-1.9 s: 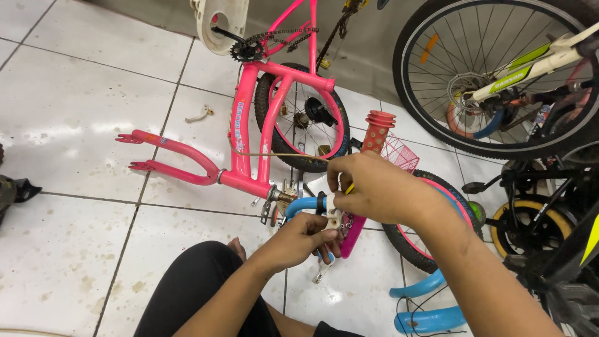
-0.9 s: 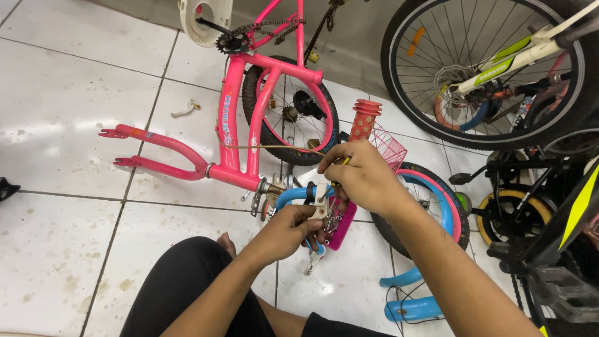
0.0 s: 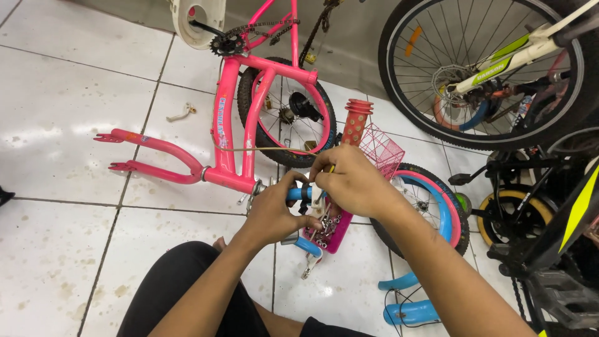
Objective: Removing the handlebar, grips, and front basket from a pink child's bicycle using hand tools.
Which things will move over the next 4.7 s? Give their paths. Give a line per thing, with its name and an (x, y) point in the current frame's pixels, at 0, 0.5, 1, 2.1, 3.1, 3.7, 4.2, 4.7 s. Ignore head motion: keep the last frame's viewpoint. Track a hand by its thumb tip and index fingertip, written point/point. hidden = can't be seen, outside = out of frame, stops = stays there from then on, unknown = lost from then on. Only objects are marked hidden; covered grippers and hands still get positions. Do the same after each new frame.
yellow-handled screwdriver: (329, 172) (324, 175) (316, 170) (318, 167) (313, 171) stops
left hand: (321, 229)/(308, 185) (320, 224)/(307, 183) (323, 220)/(308, 186) (325, 227)/(301, 190) (327, 221)/(295, 194) (330, 219)/(298, 193) stops
right hand: (325, 178)/(312, 181) (319, 180)/(309, 184) (312, 174)/(304, 181) (313, 172)/(306, 175) (312, 170)/(303, 175) (306, 164)/(298, 168) stops

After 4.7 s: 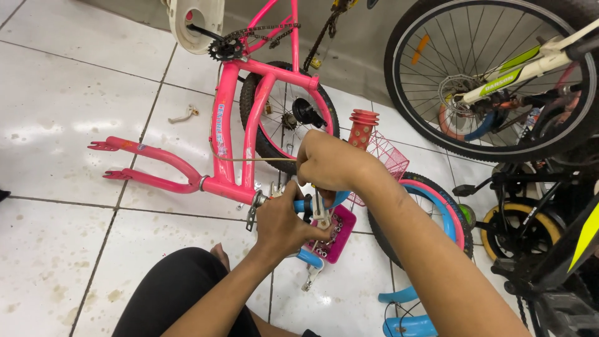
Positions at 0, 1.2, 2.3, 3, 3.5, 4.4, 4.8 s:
yellow-handled screwdriver: (316, 185) (393, 190) (325, 261) (322, 261) (319, 247) (315, 252) (322, 250)
white brake lever: (320, 212) (320, 210) (317, 223) (325, 223) (317, 222) (330, 222) (330, 217)
blue handlebar with red grip: (304, 205) (306, 203) (335, 207) (346, 210) (340, 212) (347, 205) (351, 205)
left hand: (337, 231)/(301, 203) (329, 232)/(304, 202) (306, 214)/(314, 206) (309, 241)/(327, 212) (295, 239)/(313, 224) (313, 252)/(325, 227) (314, 241)/(318, 223)
right hand: (311, 178)/(302, 184) (394, 189)/(381, 186) (306, 261)/(303, 257) (315, 252)/(308, 245) (302, 243)/(306, 232) (326, 244)/(313, 227) (341, 247)/(317, 232)

